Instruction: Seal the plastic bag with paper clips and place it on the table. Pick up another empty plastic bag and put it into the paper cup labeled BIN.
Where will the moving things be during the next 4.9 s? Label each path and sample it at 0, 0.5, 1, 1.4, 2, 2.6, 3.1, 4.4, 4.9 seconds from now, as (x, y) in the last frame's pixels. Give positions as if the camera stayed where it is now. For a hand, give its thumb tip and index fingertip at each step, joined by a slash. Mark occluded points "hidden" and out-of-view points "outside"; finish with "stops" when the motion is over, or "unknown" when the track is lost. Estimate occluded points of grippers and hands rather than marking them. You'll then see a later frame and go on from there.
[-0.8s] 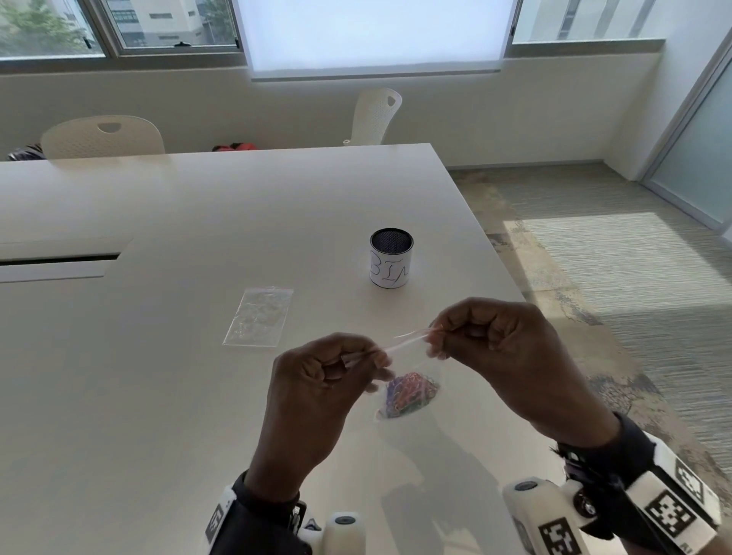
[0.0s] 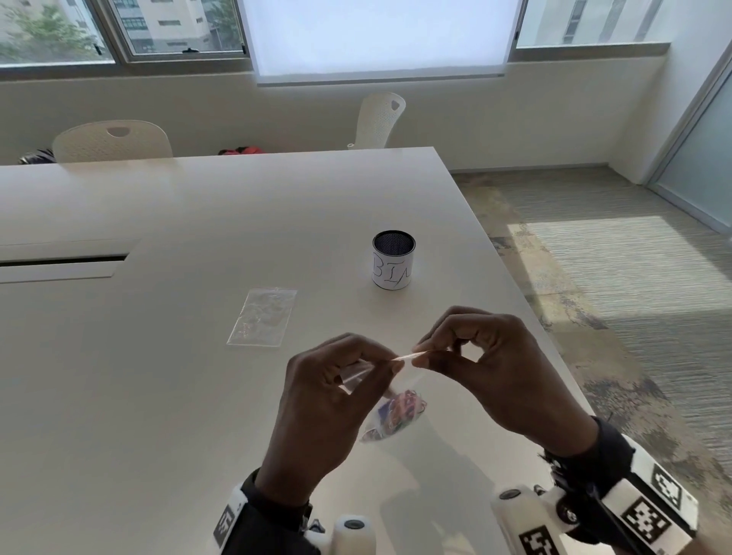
clear plastic bag of colorful paper clips: (396, 403) (411, 395) (377, 392) (339, 385) (284, 402) (270, 416) (278, 426) stops
empty clear plastic zip bag: (263, 317) (263, 317) (263, 317) (263, 317) (263, 317) (263, 317) (263, 317) (308, 321) (350, 322)
left hand: (393, 365)/(394, 372) (400, 379)/(404, 376) (359, 378)/(365, 377) (335, 431)/(322, 402) (260, 419)/(259, 423) (246, 422)/(224, 433) (222, 420)/(204, 383) (279, 316)/(288, 313) (320, 313)/(317, 299)
right hand: (418, 361)/(425, 365) (425, 362)/(429, 369) (376, 447)/(363, 390) (332, 427)/(333, 410) (274, 414)/(292, 394) (264, 421)/(261, 395) (267, 323)/(274, 316) (324, 309)/(316, 296) (390, 297)/(363, 282)

